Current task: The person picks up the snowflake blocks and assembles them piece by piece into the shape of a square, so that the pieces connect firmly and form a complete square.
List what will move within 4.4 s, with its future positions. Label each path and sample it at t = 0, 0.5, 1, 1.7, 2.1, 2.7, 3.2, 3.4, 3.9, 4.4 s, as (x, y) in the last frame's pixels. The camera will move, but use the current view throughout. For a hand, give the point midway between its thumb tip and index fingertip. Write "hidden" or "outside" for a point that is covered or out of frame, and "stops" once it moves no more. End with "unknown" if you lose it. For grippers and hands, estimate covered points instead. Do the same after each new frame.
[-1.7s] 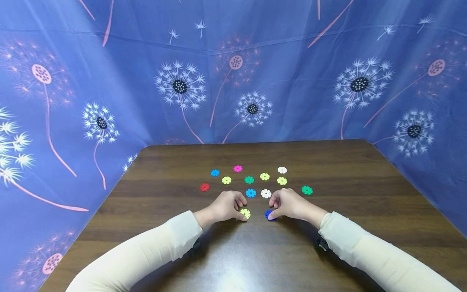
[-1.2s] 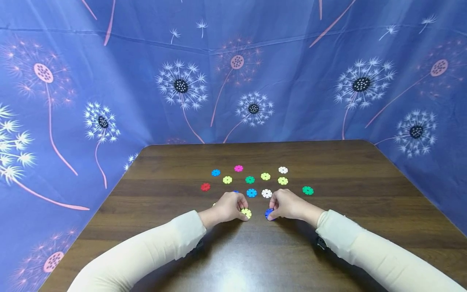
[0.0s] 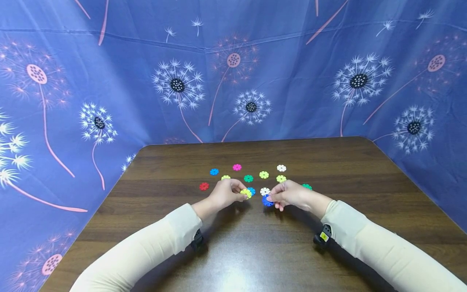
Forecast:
dark blue snowflake block: (268, 200) (267, 193) (264, 193) (263, 194) (262, 195) (260, 198) (260, 196) (258, 195) (254, 194) (252, 191)
left hand: (251, 198) (255, 193) (257, 191) (259, 194) (258, 195) (258, 198) (260, 196) (261, 194) (262, 194) (259, 192)
right hand: (273, 203) (271, 194) (268, 195) (267, 194) (265, 196) (264, 198) (263, 196) (262, 194) (259, 193) (266, 190)

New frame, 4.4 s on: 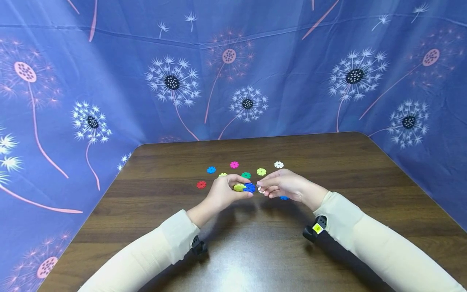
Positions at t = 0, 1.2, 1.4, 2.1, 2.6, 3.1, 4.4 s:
light blue snowflake block: (284, 197) (282, 194) (283, 194) (286, 192) (282, 188) (275, 182) (262, 184)
right hand: (263, 188) (286, 194) (287, 196) (290, 197) (286, 193) (279, 186) (265, 188)

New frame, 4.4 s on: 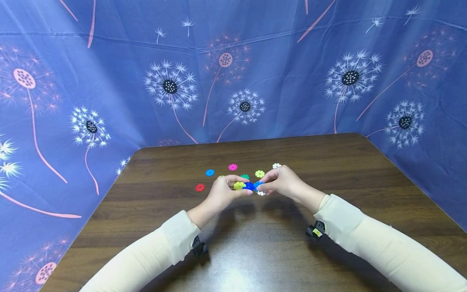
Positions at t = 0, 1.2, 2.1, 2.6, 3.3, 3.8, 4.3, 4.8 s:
yellow snowflake block: (239, 186) (237, 185) (237, 187) (234, 188) (234, 188) (234, 189) (232, 189) (229, 188)
dark blue snowflake block: (249, 187) (248, 185) (247, 187) (243, 187) (243, 188) (243, 189) (242, 189) (238, 188)
light blue snowflake block: (259, 186) (255, 185) (256, 186) (253, 187) (253, 188) (253, 188) (251, 189) (248, 188)

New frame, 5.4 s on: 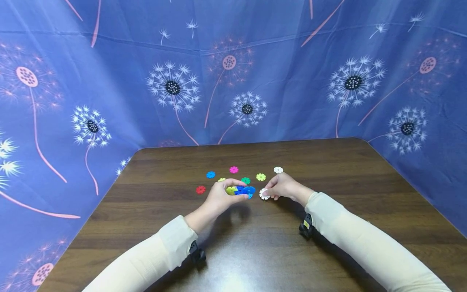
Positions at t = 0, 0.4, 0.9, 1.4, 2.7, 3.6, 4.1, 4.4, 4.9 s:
white snowflake block: (264, 194) (266, 191) (265, 190) (264, 190) (260, 190) (256, 188) (257, 189) stops
right hand: (269, 196) (270, 192) (269, 194) (267, 194) (264, 190) stops

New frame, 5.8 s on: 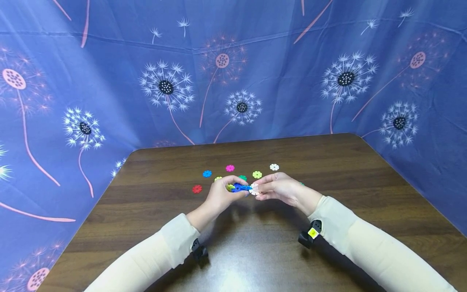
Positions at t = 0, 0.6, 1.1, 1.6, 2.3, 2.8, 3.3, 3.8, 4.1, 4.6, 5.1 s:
green snowflake block: (300, 186) (300, 186) (300, 186) (300, 186) (300, 186) (298, 186) (299, 187) (297, 183) (295, 178) (288, 175) (277, 177)
right hand: (259, 189) (267, 181) (278, 172) (289, 171) (300, 180) (303, 186) (303, 189) (301, 186) (299, 180) (291, 178) (282, 180)

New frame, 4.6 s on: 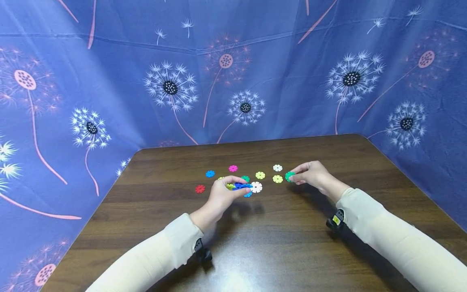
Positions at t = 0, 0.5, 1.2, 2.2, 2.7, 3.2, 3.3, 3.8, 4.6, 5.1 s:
yellow snowflake block: (230, 187) (231, 185) (232, 185) (231, 185) (230, 185) (231, 186) (231, 187) (231, 178) (234, 166) (233, 169)
dark blue snowflake block: (239, 186) (239, 184) (240, 184) (238, 185) (237, 186) (237, 187) (238, 187) (239, 179) (239, 173) (236, 176)
white snowflake block: (256, 187) (257, 186) (257, 185) (256, 186) (255, 186) (255, 188) (255, 188) (256, 183) (249, 187) (241, 193)
green snowflake block: (290, 176) (279, 178) (268, 184) (265, 184) (264, 184) (264, 185) (263, 186) (264, 182) (253, 191) (243, 201)
left hand: (253, 187) (255, 185) (254, 185) (254, 187) (253, 189) (254, 190) (254, 190) (249, 179) (248, 172) (245, 178)
right hand: (294, 179) (285, 181) (273, 186) (270, 188) (268, 188) (268, 190) (268, 190) (268, 188) (256, 196) (252, 201)

